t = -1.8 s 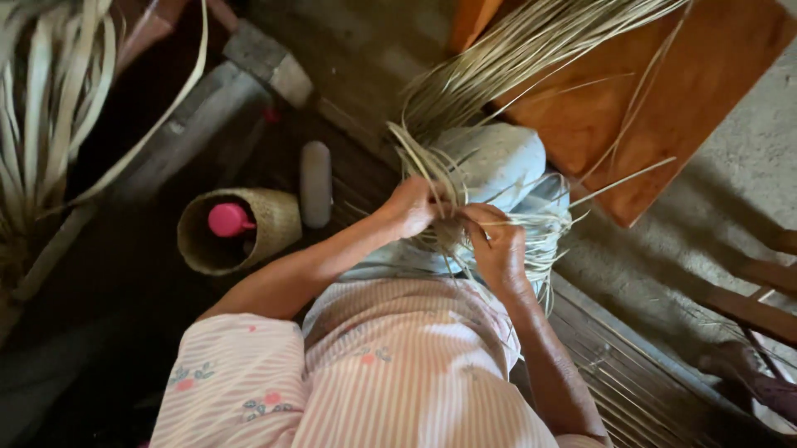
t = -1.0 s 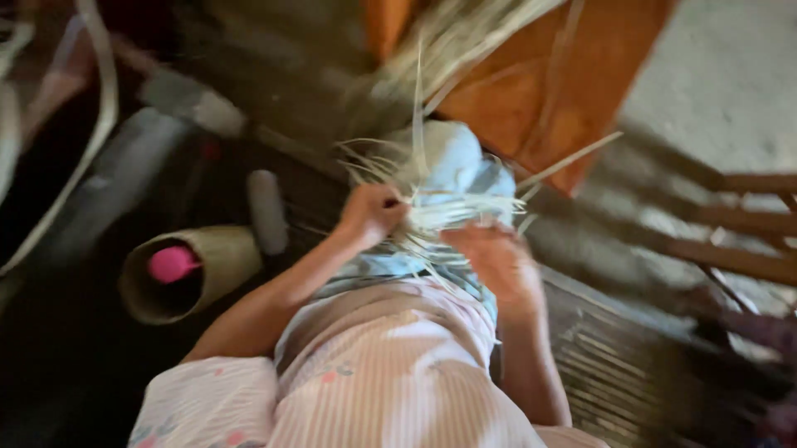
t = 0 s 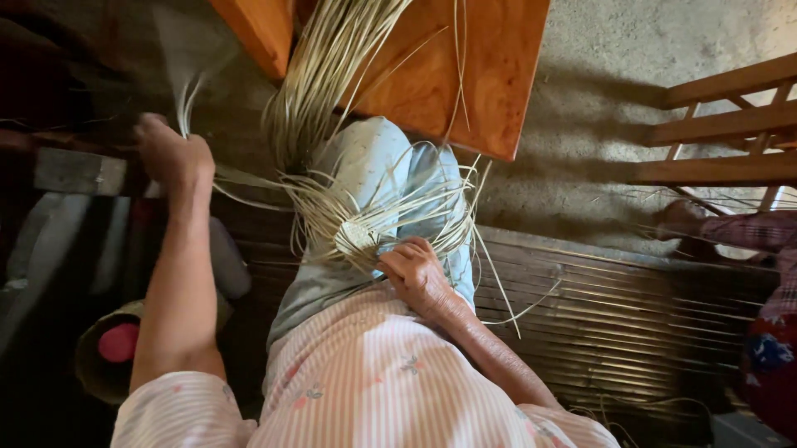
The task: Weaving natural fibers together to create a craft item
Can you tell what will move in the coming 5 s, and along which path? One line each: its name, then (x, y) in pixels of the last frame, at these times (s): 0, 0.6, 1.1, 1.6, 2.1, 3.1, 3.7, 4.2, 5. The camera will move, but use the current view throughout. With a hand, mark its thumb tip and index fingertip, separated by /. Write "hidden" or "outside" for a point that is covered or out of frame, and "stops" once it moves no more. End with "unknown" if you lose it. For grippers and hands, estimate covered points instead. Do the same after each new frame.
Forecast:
thin pale fiber strip: (205, 174) (388, 67) (440, 134) (381, 160) (414, 126) (243, 112) (170, 158) stops
left hand: (194, 139)/(169, 127) (366, 124)/(362, 128) (423, 200)/(413, 202) (273, 136)/(271, 137) (357, 205)/(356, 185) (213, 137)/(211, 135) (352, 80)/(352, 57) outside (389, 30)/(382, 37)
right hand: (379, 269)/(381, 261) (421, 222)/(418, 211) (427, 197)/(424, 182) (493, 191)/(494, 195) (458, 170)/(456, 166) (357, 57)/(333, 17) (415, 186)/(411, 171) (466, 224)/(461, 210) (462, 232)/(456, 217)

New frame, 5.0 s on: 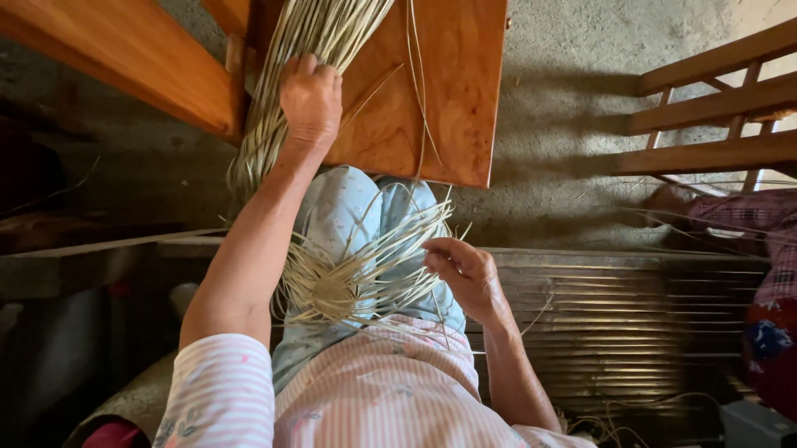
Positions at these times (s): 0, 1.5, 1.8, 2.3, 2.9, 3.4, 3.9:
thin pale fiber strip: hidden (219, 170) (260, 219) (262, 210) (342, 255) (377, 216) (384, 228)
left hand: (336, 74)/(329, 82) (315, 267)/(309, 255) (321, 221)/(323, 221) (200, 158)/(206, 172) (345, 263)/(339, 264) (296, 268)/(296, 270) (315, 274)/(317, 270)
right hand: (432, 263)/(425, 249) (440, 258)/(437, 257) (380, 329)/(383, 327) (509, 364)/(502, 365) (354, 260)/(346, 260) (475, 161)/(467, 163) (336, 298)/(327, 285)

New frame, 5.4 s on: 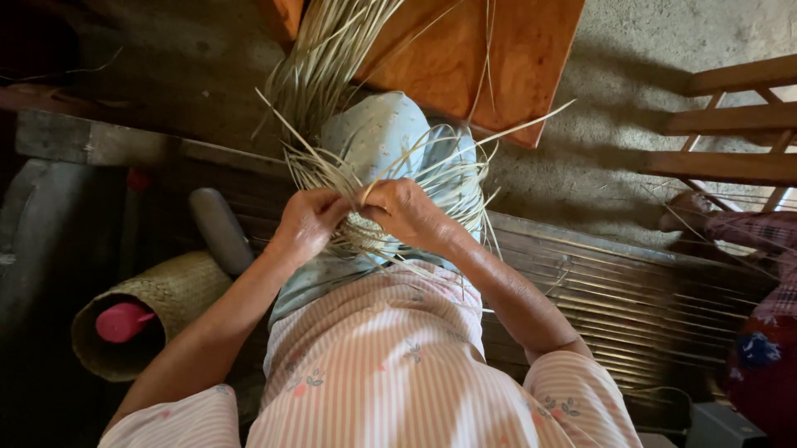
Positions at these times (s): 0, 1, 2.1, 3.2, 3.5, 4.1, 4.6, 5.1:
small woven piece with loose fiber ends: (357, 224) (381, 226) (440, 246) (413, 254) (381, 200) (393, 192) (379, 203) (390, 167)
left hand: (344, 207)/(348, 210) (360, 208)/(352, 210) (318, 161)/(310, 164) (474, 7)/(438, 41) (333, 14)/outside (397, 271)/(396, 276) (402, 243)/(399, 240) (360, 187)/(363, 173)
right hand: (359, 212)/(362, 214) (477, 262)/(479, 259) (404, 268)/(406, 259) (408, 272)/(405, 270) (404, 220)/(393, 206) (425, 199)/(442, 194) (415, 206)/(418, 196) (398, 211)/(399, 204)

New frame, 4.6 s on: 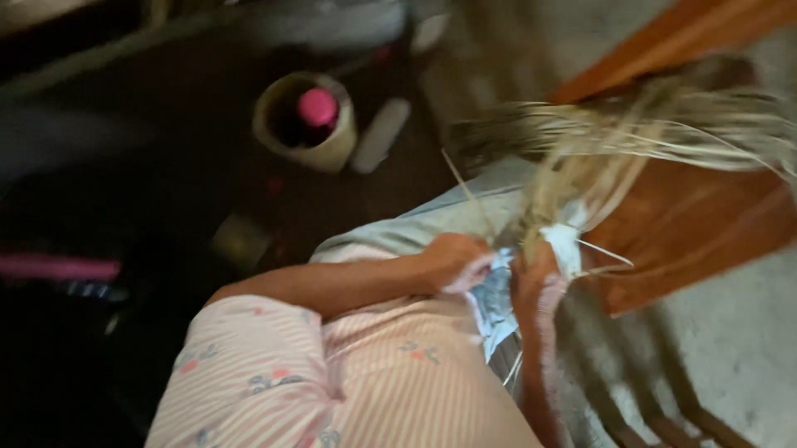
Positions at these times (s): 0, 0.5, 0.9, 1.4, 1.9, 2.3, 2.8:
small woven piece with loose fiber ends: (544, 236) (538, 223) (555, 231) (563, 225) (558, 236) (549, 231) (559, 231)
left hand: (483, 271)/(483, 268) (526, 212)/(541, 207) (574, 227)/(578, 203) (550, 213)/(539, 206) (545, 216)/(548, 209) (554, 218)/(552, 213) (553, 222)/(546, 219)
right hand: (516, 258)/(528, 255) (509, 250)/(519, 247) (507, 246)/(512, 248) (568, 244)/(567, 247) (549, 258)/(571, 262) (535, 248)/(541, 246) (575, 228)/(582, 238)

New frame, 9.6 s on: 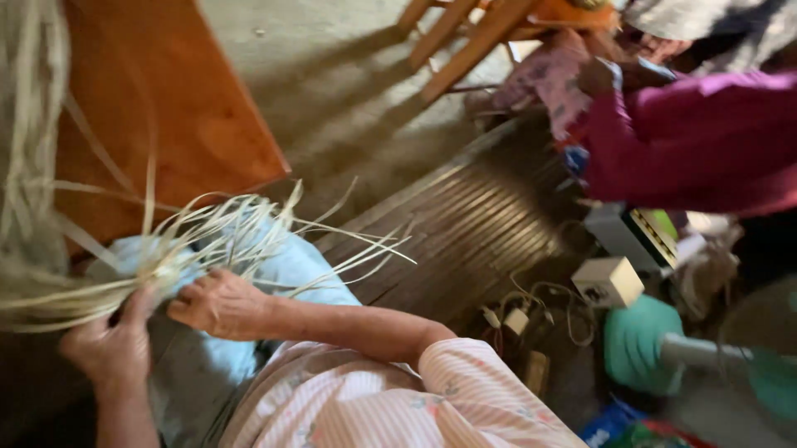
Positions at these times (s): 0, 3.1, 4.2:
small woven piece with loose fiber ends: (162, 271) (155, 297) (150, 308)
left hand: (145, 292)/(123, 287) (138, 310)/(112, 304) (105, 338)/(87, 330)

